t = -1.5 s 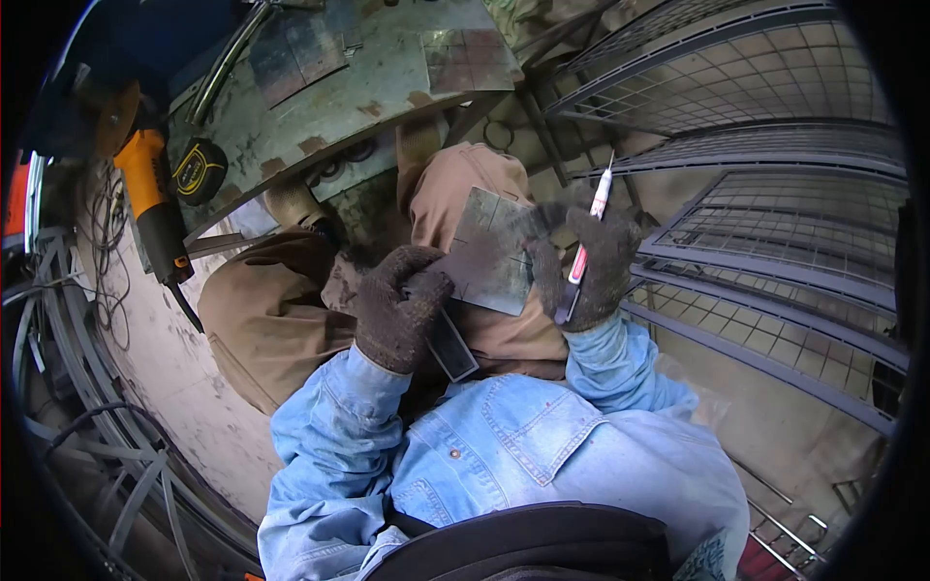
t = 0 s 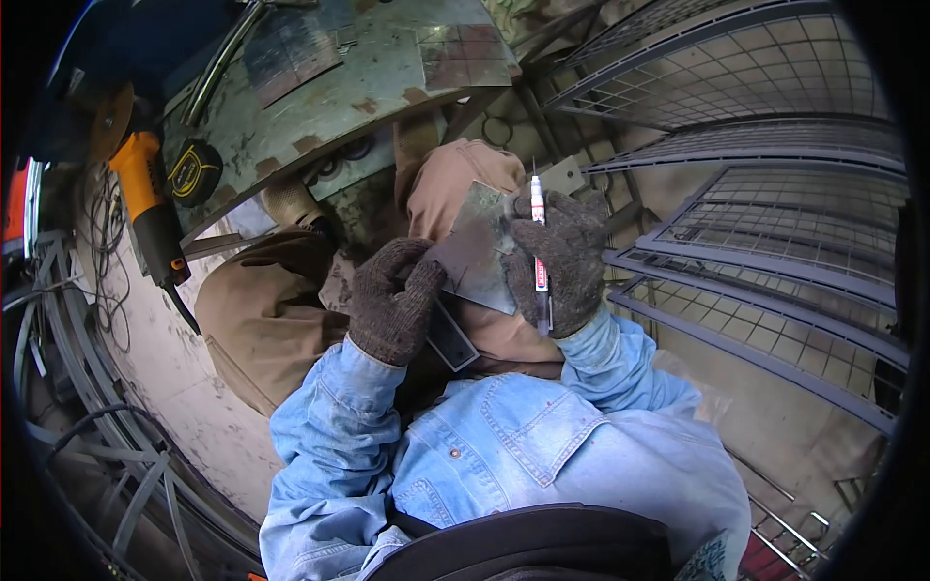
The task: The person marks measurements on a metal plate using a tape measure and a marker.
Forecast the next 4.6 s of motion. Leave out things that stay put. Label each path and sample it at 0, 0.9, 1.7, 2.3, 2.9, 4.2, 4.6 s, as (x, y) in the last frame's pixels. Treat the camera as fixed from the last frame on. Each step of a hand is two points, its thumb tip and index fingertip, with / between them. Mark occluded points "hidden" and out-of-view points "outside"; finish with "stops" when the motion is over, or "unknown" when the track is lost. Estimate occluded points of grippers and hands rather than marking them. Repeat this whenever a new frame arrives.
right hand: (517, 255)/(520, 226) (506, 260)/(502, 227) stops

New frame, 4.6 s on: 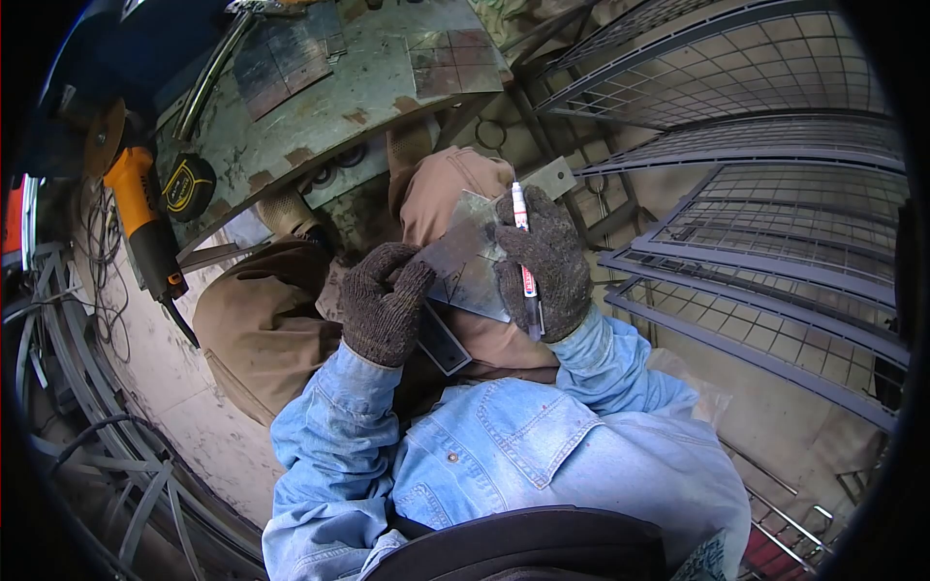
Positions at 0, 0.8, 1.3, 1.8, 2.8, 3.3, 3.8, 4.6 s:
white paint marker: (523, 259) (543, 176) (516, 183) (521, 176) (485, 206) (524, 192) (601, 216) (627, 293)
steel try square: (443, 254) (440, 255) (439, 256) (439, 255) (457, 311) (492, 379) (496, 373) (547, 375)
square marked metal plate: (475, 259) (484, 261) (480, 265) (481, 264) (490, 274) (492, 269) (488, 262) (457, 62)
left hand: (431, 267)/(421, 254) (428, 266)/(417, 253) (428, 264)/(419, 252) (428, 266)/(419, 253) (428, 302)/(424, 281) (464, 375)/(467, 350) (460, 340)/(430, 295) (448, 118)/(444, 41)
right hand: (508, 264)/(500, 233) (498, 197)/(492, 172) (471, 215)/(468, 191) (473, 209)/(470, 186) (473, 199)/(444, 178) (502, 210)/(476, 178) (564, 220)/(568, 177) (591, 292)/(614, 268)

